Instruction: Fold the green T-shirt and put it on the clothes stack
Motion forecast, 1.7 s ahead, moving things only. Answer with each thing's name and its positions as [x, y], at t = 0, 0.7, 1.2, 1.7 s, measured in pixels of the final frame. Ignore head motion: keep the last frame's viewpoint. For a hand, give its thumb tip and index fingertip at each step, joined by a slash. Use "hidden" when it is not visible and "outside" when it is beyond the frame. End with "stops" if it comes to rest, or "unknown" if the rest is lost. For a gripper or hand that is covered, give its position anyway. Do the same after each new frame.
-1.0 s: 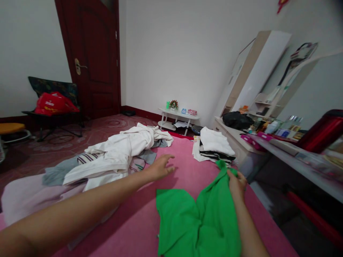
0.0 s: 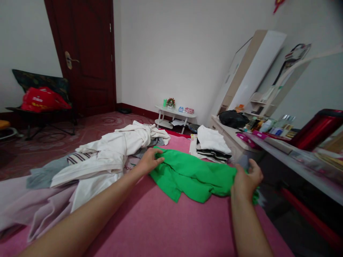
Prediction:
green T-shirt: [196, 177] [200, 178] [186, 191] [185, 210]
left hand: [162, 158]/[162, 153] [162, 165]/[162, 155] [159, 161]/[160, 154] [173, 177]/[184, 178]
right hand: [237, 162]/[249, 158] [172, 186]/[169, 185] [157, 238]/[147, 231] [169, 186]/[169, 168]

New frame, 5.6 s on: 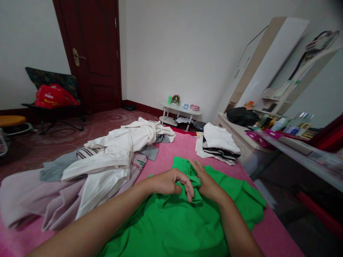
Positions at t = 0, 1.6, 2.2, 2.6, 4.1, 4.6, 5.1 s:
green T-shirt: [188, 214] [235, 154] [192, 158] [179, 159] [190, 152] [188, 175] [186, 200]
left hand: [176, 193]/[194, 200] [172, 142]/[174, 140] unknown

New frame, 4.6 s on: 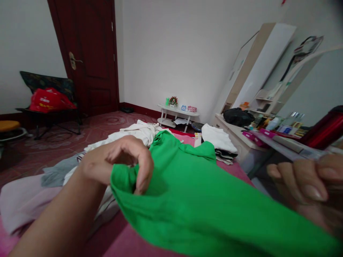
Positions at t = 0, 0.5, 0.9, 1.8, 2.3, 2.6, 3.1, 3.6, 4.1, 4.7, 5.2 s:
green T-shirt: [188, 176] [186, 201] stops

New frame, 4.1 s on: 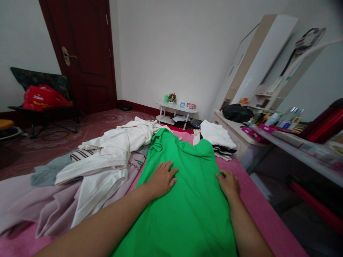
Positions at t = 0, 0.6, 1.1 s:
left hand: [176, 179]/[178, 170] [176, 180]/[178, 170] [175, 165]/[177, 149]
right hand: [218, 173]/[218, 172] [219, 173]/[219, 171] [225, 165]/[239, 155]

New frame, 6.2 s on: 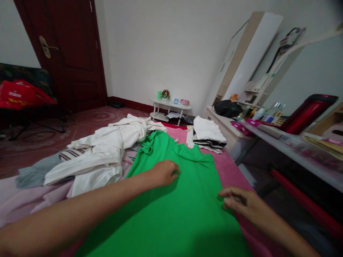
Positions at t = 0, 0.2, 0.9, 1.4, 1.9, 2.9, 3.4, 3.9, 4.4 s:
green T-shirt: [174, 200] [174, 200] [183, 176] [182, 181] [180, 179] [178, 176] [177, 183] stops
left hand: [174, 177]/[176, 175] [177, 163]/[177, 157] [177, 162]/[178, 156] [179, 161]/[177, 154] [178, 163]/[178, 156] [164, 151]/[163, 144] [167, 146]/[165, 143] [168, 146]/[164, 140] [166, 167]/[161, 157]
right hand: [226, 202]/[221, 199] [210, 166]/[208, 165] [216, 145]/[218, 149] [220, 153]/[221, 150] unknown

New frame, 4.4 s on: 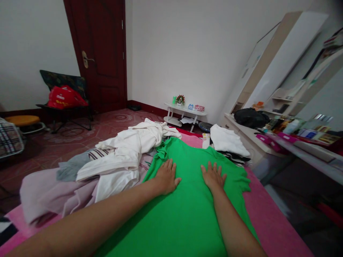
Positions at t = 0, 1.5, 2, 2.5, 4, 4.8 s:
green T-shirt: [190, 198] [189, 206] [194, 202] [201, 194] [197, 201] [197, 199]
left hand: [181, 178]/[176, 166] [154, 211]/[159, 188] unknown
right hand: [203, 166]/[211, 162] [207, 162]/[207, 163] [201, 158]/[202, 160] [202, 158]/[205, 153] [208, 164]/[209, 158] [208, 164]/[210, 158]

